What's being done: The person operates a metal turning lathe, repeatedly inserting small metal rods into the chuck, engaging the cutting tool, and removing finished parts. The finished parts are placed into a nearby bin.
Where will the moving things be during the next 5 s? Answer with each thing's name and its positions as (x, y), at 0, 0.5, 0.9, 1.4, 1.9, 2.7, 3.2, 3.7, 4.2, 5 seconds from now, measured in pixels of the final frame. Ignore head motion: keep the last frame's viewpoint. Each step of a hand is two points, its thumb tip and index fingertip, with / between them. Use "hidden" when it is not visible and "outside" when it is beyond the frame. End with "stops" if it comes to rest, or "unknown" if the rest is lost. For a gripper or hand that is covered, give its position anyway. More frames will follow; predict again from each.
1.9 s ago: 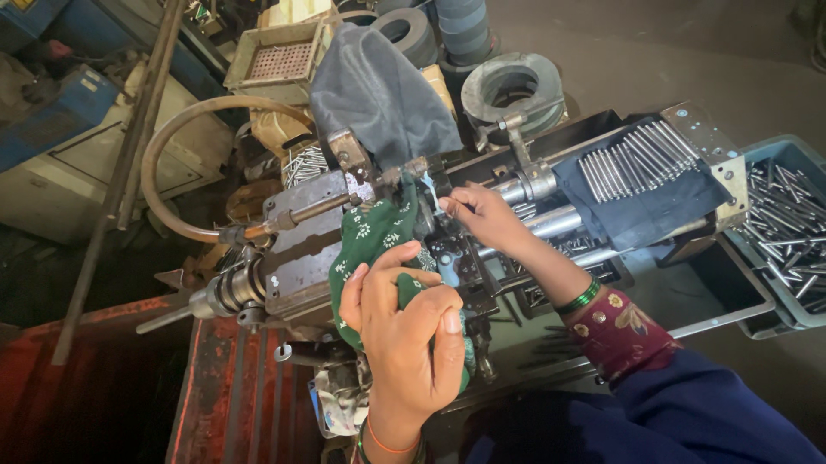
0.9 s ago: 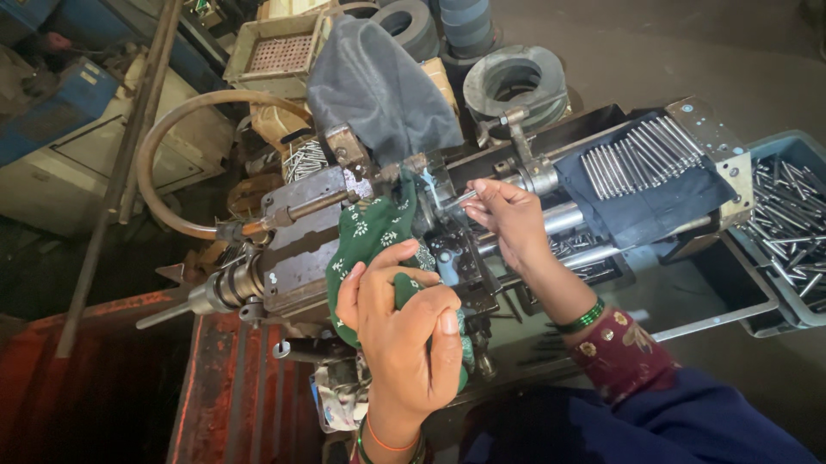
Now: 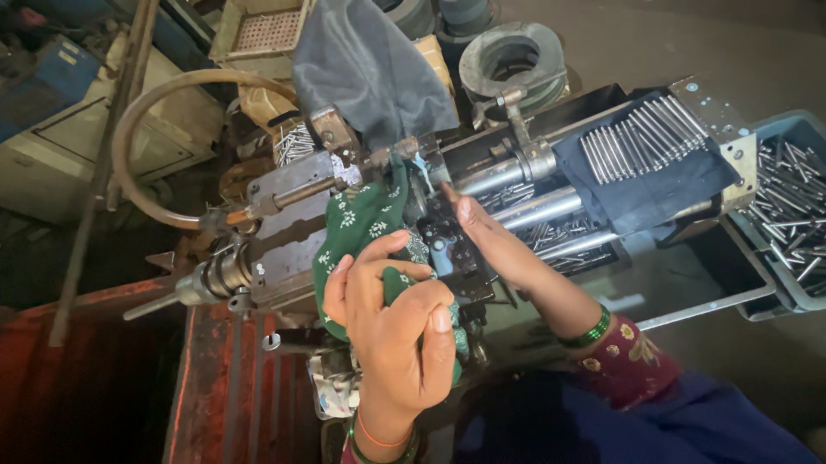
left hand: (442, 307)/(450, 293) (435, 304)/(438, 293) (428, 301)/(434, 300) (428, 302)/(436, 304) (428, 307)/(439, 305) (430, 313)/(441, 300) (432, 312)/(444, 300) stops
right hand: (463, 203)/(443, 186) (461, 212)/(439, 189) (457, 213)/(438, 187) (457, 213)/(437, 187) (458, 211)/(438, 187) (463, 209)/(436, 189) (463, 209)/(436, 189) (460, 211)/(444, 184) (634, 117)/(640, 105) (635, 118)/(640, 114)

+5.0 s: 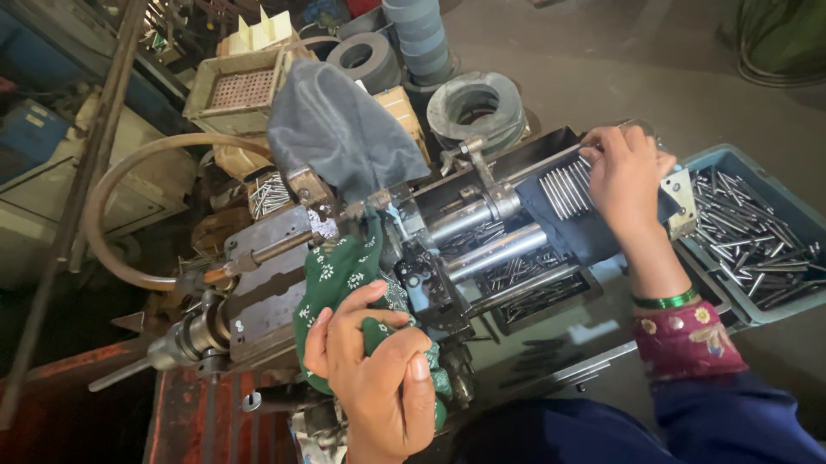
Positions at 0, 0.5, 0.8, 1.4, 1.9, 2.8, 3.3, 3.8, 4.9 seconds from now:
small steel rod: hidden (467, 205) (453, 211) stops
right hand: (583, 151)/(587, 147) (468, 205)/(467, 198) (461, 213)/(462, 208) (457, 217)/(458, 212) stops

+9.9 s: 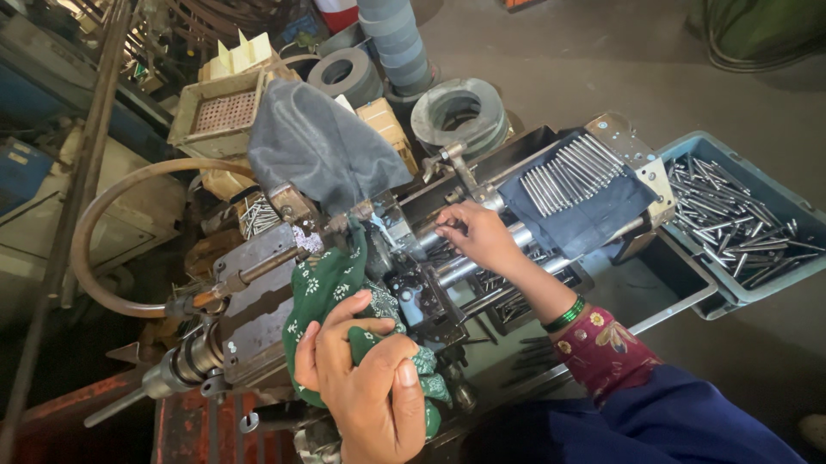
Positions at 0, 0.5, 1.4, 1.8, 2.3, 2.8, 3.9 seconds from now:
small steel rod: (438, 227) (438, 227) (437, 228) (437, 227) (444, 223) (438, 224) (418, 237)
right hand: (440, 234)/(442, 221) (439, 233)/(441, 223) (440, 234)/(440, 222) (438, 232)/(440, 221) (439, 231)/(442, 218) (438, 231)/(439, 220) (417, 235)/(420, 237)

